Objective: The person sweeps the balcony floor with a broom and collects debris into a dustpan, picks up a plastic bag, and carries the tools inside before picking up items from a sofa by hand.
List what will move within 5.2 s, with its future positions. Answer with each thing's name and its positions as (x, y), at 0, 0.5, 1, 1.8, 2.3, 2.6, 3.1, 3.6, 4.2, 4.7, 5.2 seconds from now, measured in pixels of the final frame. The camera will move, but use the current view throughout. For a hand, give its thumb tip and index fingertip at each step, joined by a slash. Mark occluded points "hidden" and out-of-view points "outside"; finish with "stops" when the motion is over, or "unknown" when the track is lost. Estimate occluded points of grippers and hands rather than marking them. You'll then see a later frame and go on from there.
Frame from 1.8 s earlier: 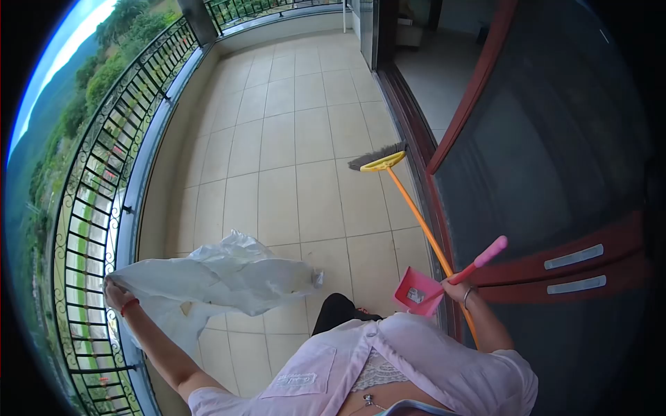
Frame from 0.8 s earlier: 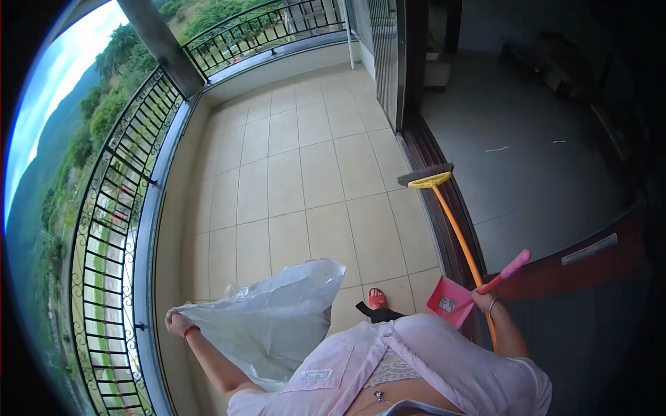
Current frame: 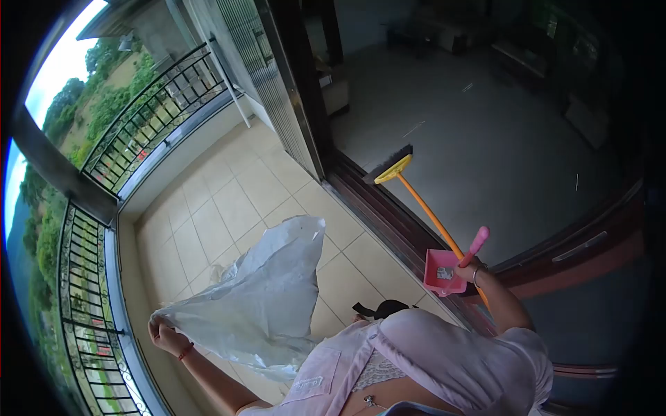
white plastic bag: (258, 300) (306, 188) (362, 148) (332, 166) (321, 172) stops
orange-handled yellow broom: (435, 220) (461, 174) (475, 168) (484, 254) (478, 349) (486, 367) (490, 380) (492, 386) (511, 372) (519, 367) (542, 333)
pink long-handled dustpan: (446, 272) (467, 214) (469, 188) (496, 188) (505, 225) (518, 255) (516, 296) (508, 295) (497, 287) (505, 288) (519, 319)
left hand: (158, 317)/(157, 313) (220, 180)/(219, 178) (356, 128)/(352, 121) (495, 181)/(497, 179) (514, 210)/(517, 206) (523, 236)/(525, 231) (518, 292)/(520, 291) (519, 316)/(523, 318) (525, 311)/(529, 307) (530, 308)/(535, 303) (545, 315)/(551, 311)
right hand: (457, 267)/(460, 269) (470, 208)/(472, 212) (473, 198)/(475, 202) (477, 278)/(482, 278) (472, 374)/(472, 375) (487, 386)/(485, 386) (493, 392)/(490, 395) (500, 397)/(498, 400) (518, 367)/(517, 369) (525, 361)/(524, 362) (532, 343)/(535, 340)

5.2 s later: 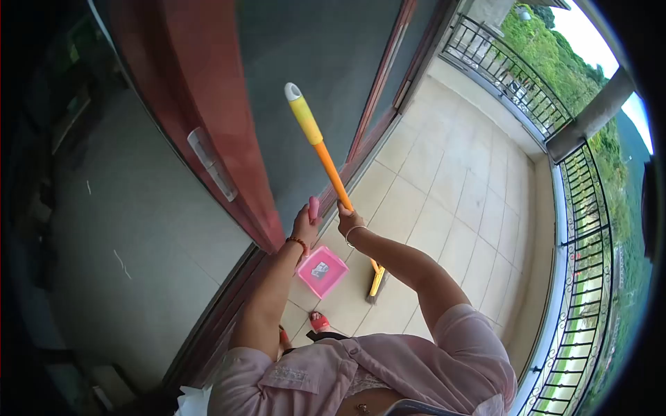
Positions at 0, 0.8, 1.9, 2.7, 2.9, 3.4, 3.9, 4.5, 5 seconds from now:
orange-handled yellow broom: (341, 196) (335, 197) (380, 206) (421, 192) (379, 169) (320, 202) (320, 202) hidden hidden
left hand: (319, 220)/(315, 208) (211, 345)/(210, 346) (235, 312)/(232, 296) (231, 319)/(227, 307) (217, 341)/(212, 333) (202, 375)/(199, 375) (144, 333)/(143, 334) (96, 285)/(96, 285) (87, 285)/(88, 287)
right hand: (354, 221)/(350, 215) (359, 274)/(362, 278) (392, 220)/(396, 219) (424, 220)/(427, 217) (383, 194)/(391, 191) (344, 212)/(354, 197) (250, 273)/(256, 268) (154, 187)/(153, 185) (87, 204)/(92, 199)

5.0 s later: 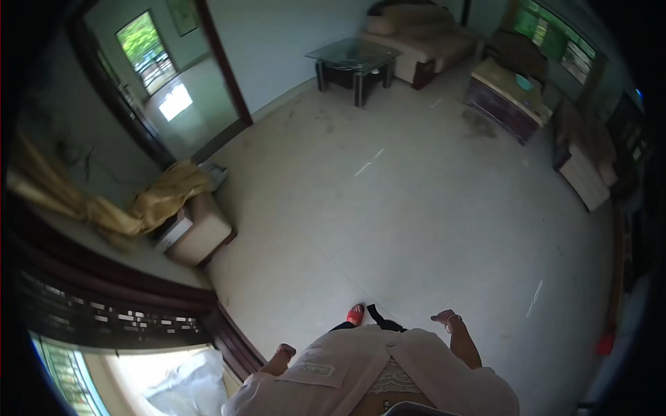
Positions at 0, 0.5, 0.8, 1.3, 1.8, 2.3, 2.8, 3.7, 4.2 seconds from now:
left hand: (291, 354)/(291, 351) (344, 189)/(343, 187) (351, 148)/(350, 151) (390, 82)/(389, 85) (418, 64)/(414, 67) (423, 37)/(422, 37) (432, 29)/(430, 28) (434, 40)/(429, 38) (428, 38)/(425, 35)
right hand: (432, 320)/(440, 318) (464, 260)/(463, 261) (445, 164)/(450, 167) (449, 118)/(453, 125) (462, 90)/(466, 95) (461, 72)/(464, 75) (473, 62)/(476, 65) (464, 47)/(467, 48) (463, 47)/(466, 49)

